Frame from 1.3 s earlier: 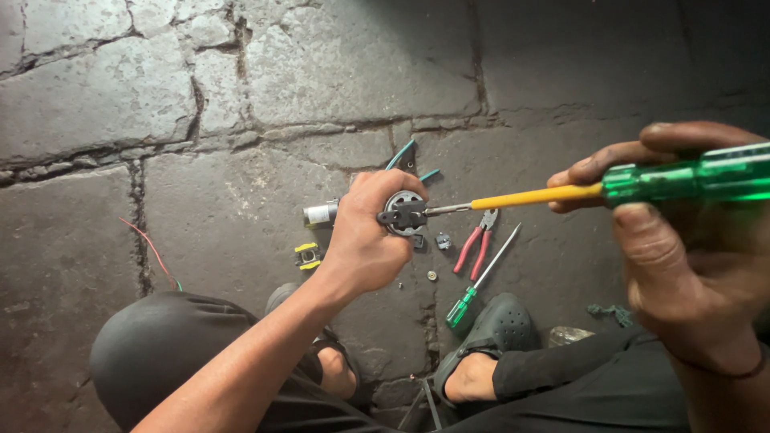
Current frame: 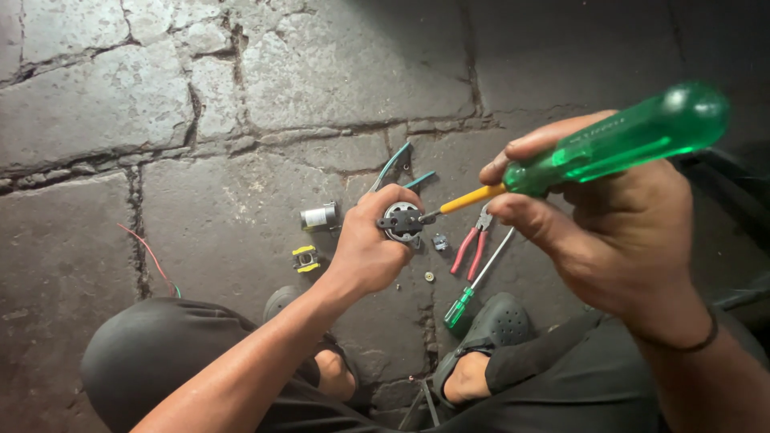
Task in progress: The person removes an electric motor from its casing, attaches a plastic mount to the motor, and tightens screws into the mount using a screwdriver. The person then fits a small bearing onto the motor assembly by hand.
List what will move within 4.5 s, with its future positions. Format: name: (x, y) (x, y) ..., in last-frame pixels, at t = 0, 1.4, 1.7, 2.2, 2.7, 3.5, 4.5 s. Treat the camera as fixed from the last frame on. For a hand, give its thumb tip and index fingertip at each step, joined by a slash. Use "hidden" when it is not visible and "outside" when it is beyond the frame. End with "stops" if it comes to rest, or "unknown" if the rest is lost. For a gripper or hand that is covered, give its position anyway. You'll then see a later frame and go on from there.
green-handled screwdriver with yellow shaft: (529, 178) (475, 162) (483, 161) (489, 157) (487, 157) (502, 158) (484, 165)
right hand: (498, 202)/(517, 145) (463, 190)/(463, 131) (468, 185)/(469, 131) (485, 183)/(474, 121) (474, 178)/(481, 118) (488, 161)/(509, 83) (480, 168)/(498, 94)

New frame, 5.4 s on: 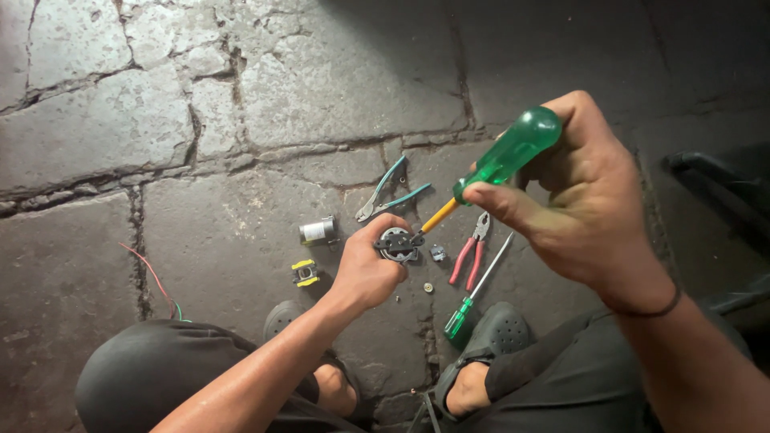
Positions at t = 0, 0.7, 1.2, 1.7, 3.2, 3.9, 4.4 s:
small electric motor with black plastic mount: (396, 244) (393, 243) (392, 240) (386, 237) (418, 277) (417, 281) (413, 289)
green-handled screwdriver with yellow shaft: (472, 186) (479, 187) (482, 185) (493, 172) (534, 212) (547, 230) (527, 258)
left hand: (401, 270)/(409, 235) (400, 268)/(406, 236) (395, 267)/(406, 232) (385, 257)/(399, 225) (429, 309)/(428, 287) (426, 316)/(428, 298) (415, 325)/(424, 312)
right hand: (472, 187)/(503, 141) (470, 200)/(503, 160) (486, 182)/(493, 140) (478, 168)/(507, 134) (662, 80)/(649, 163) (713, 124)/(693, 197) (711, 161)/(693, 230)

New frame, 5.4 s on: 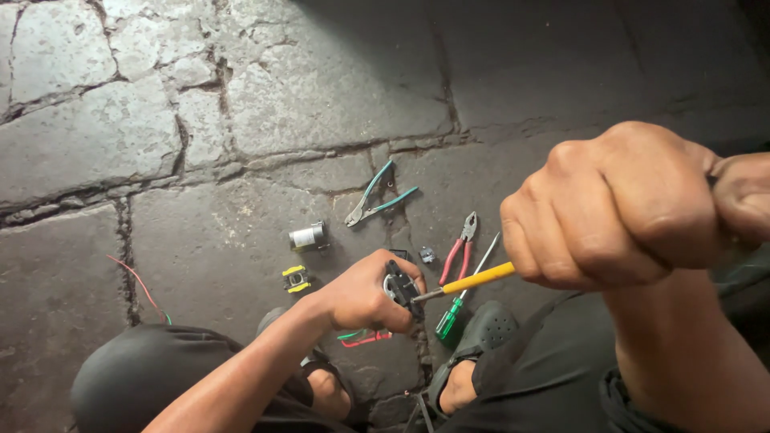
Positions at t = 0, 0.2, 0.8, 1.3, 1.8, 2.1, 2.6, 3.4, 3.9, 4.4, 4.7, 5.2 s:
small electric motor with black plastic mount: (401, 289) (399, 284) (398, 275) (405, 285) (400, 278) (398, 274) (394, 273) (352, 206) (359, 210) stops
green-handled screwdriver with yellow shaft: (515, 267) (510, 229) (517, 232) (521, 220) (511, 215) (502, 212) (494, 203) (434, 221) (425, 263) stops
left hand: (408, 324)/(413, 311) (406, 317)/(411, 303) (408, 306)/(407, 290) (411, 317)/(415, 300) (410, 308)/(411, 291) (411, 303)/(410, 289) (409, 297)/(406, 287) (375, 220)/(362, 207) (380, 222)/(368, 208) stops
right hand: (767, 211)/(714, 246) (685, 110)/(666, 192) (703, 100)/(662, 204) (662, 75)/(655, 168) (667, 57)/(604, 163) (627, 58)/(604, 151) (589, 47)/(581, 142) (417, 227)/(421, 218) (422, 251)/(428, 250) stops

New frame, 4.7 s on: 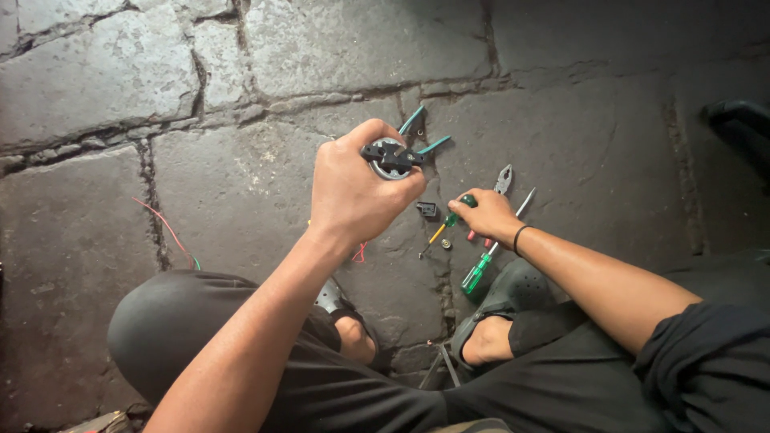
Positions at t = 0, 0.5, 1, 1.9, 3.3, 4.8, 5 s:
small metal screw: (420, 256) (420, 256) (420, 256) (420, 256) (414, 266) (410, 275) (410, 275)
right hand: (450, 206)/(457, 206) (447, 209)/(454, 207) (446, 210)/(453, 208) (445, 209)/(452, 209) (443, 211)/(450, 212) (443, 213)/(453, 220) (442, 213)/(453, 222)

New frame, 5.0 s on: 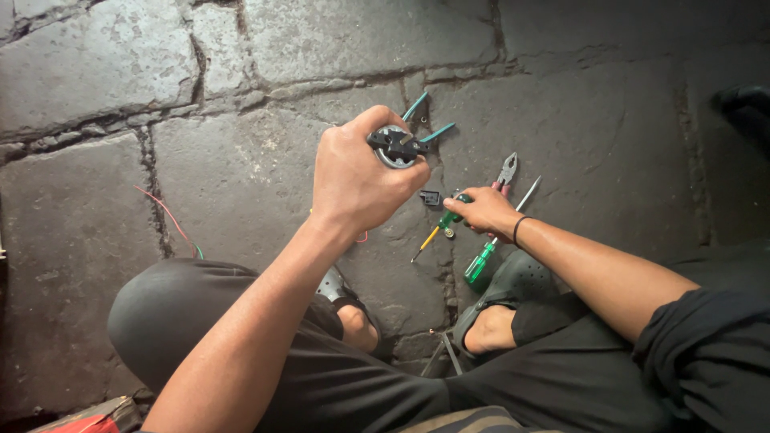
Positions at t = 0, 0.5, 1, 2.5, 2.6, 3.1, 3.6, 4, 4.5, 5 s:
green-handled screwdriver with yellow shaft: (445, 221) (444, 222) (444, 222) (442, 222) (442, 223) (442, 223) (440, 224) (437, 226) (429, 230) (421, 241)
right hand: (445, 201)/(455, 211) (445, 202)/(456, 211) (445, 202)/(459, 212) (443, 207)/(452, 207) (443, 207)/(451, 206) (443, 207)/(452, 207) (443, 208)/(450, 211) (439, 211)/(446, 210) (425, 225)/(432, 217) (411, 252)/(415, 233)

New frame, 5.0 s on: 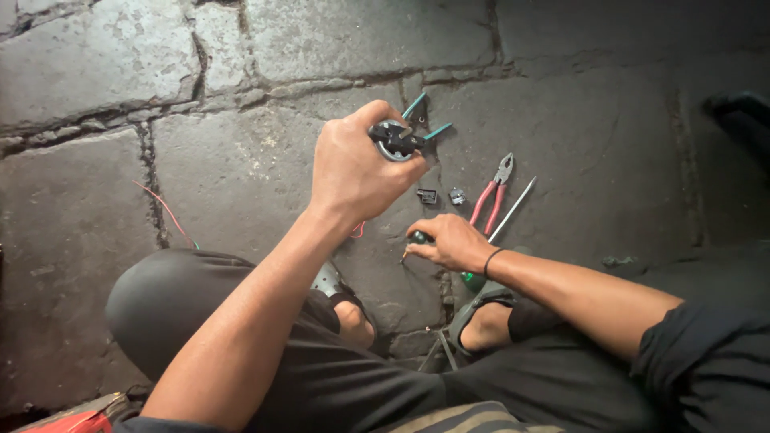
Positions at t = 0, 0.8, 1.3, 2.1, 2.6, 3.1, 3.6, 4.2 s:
small electric motor with black plastic mount: (396, 141) (376, 131) (379, 145) (401, 165) (394, 164) (389, 163) (385, 165) (380, 163)
green-handled screwdriver with yellow shaft: (417, 241) (444, 155) (617, 30) (551, 73) (516, 86) (493, 82) (474, 80) (486, 68)
small metal screw: (402, 262) (381, 208) (444, 111) (396, 153) (393, 151) (384, 144) stops
left hand: (414, 153)/(399, 134) (399, 144)/(381, 123) (397, 162)/(383, 140) (417, 178)/(408, 154) (408, 178)/(403, 156) (406, 178)/(397, 158) (404, 183)/(393, 160) (400, 180)/(389, 161)
right hand: (408, 251)/(411, 233) (461, 123)/(462, 139) outside outside/(613, 37) (595, 49)/(573, 15) (543, 50)/outside (501, 38)/outside (517, 12)/outside

